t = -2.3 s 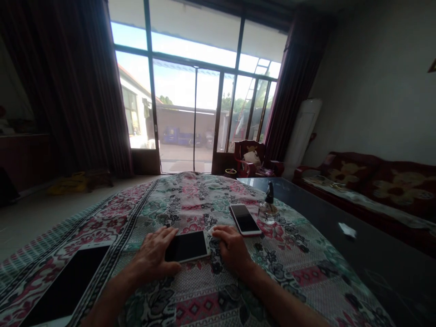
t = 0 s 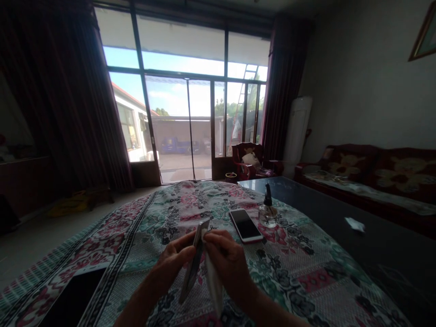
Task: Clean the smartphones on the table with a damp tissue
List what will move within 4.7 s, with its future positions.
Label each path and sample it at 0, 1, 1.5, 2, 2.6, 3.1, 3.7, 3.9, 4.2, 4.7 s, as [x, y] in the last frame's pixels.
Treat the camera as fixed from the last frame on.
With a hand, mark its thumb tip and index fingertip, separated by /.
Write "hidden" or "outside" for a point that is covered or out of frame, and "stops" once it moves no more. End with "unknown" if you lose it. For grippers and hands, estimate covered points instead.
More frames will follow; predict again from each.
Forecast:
white smartphone with black screen: [194, 261] [206, 256] [203, 254] [195, 244] [196, 249] [195, 254] [184, 257] [179, 264] [177, 268] [196, 272]
white damp tissue: [213, 277] [222, 267] [223, 275] [231, 254] [227, 266] [230, 265] [231, 266] [232, 265] [234, 276] [225, 283]
left hand: [198, 248]/[206, 230] [209, 256]/[207, 228] [208, 254]/[205, 226] [200, 254]/[196, 223] [199, 260]/[197, 225] [199, 260]/[198, 226] [195, 250]/[188, 224] [191, 255]/[182, 234] [189, 248]/[176, 233] [179, 260]/[182, 242]
right hand: [209, 241]/[204, 238] [218, 230]/[212, 230] [215, 235]/[211, 236] [221, 226]/[217, 226] [217, 236]/[208, 235] [218, 237]/[210, 236] [222, 236]/[214, 236] [221, 237]/[214, 237] [218, 244]/[210, 243] [202, 256]/[200, 259]

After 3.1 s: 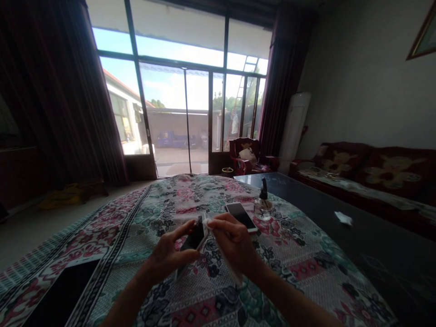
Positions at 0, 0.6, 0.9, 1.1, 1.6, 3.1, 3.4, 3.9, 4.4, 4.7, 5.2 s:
white smartphone with black screen: [191, 245] [180, 249] [174, 255] [172, 259] [191, 263] [186, 254] [182, 241] stops
white damp tissue: [225, 255] [226, 256] [227, 256] [229, 266] [219, 273] [226, 259] [223, 262] [215, 278] [217, 282] [217, 279] [216, 279]
left hand: [195, 251]/[194, 219] [191, 241]/[184, 216] [186, 246]/[178, 226] [184, 240]/[171, 225] [174, 251]/[177, 234] [189, 276]/[198, 237] [185, 258]/[191, 227] [183, 255]/[189, 228] stops
right hand: [213, 229]/[205, 228] [217, 228]/[210, 228] [216, 229]/[209, 229] [214, 235]/[206, 235] [197, 247]/[195, 250] [210, 231]/[208, 234] [208, 232]/[205, 233] [201, 243]/[195, 241] stops

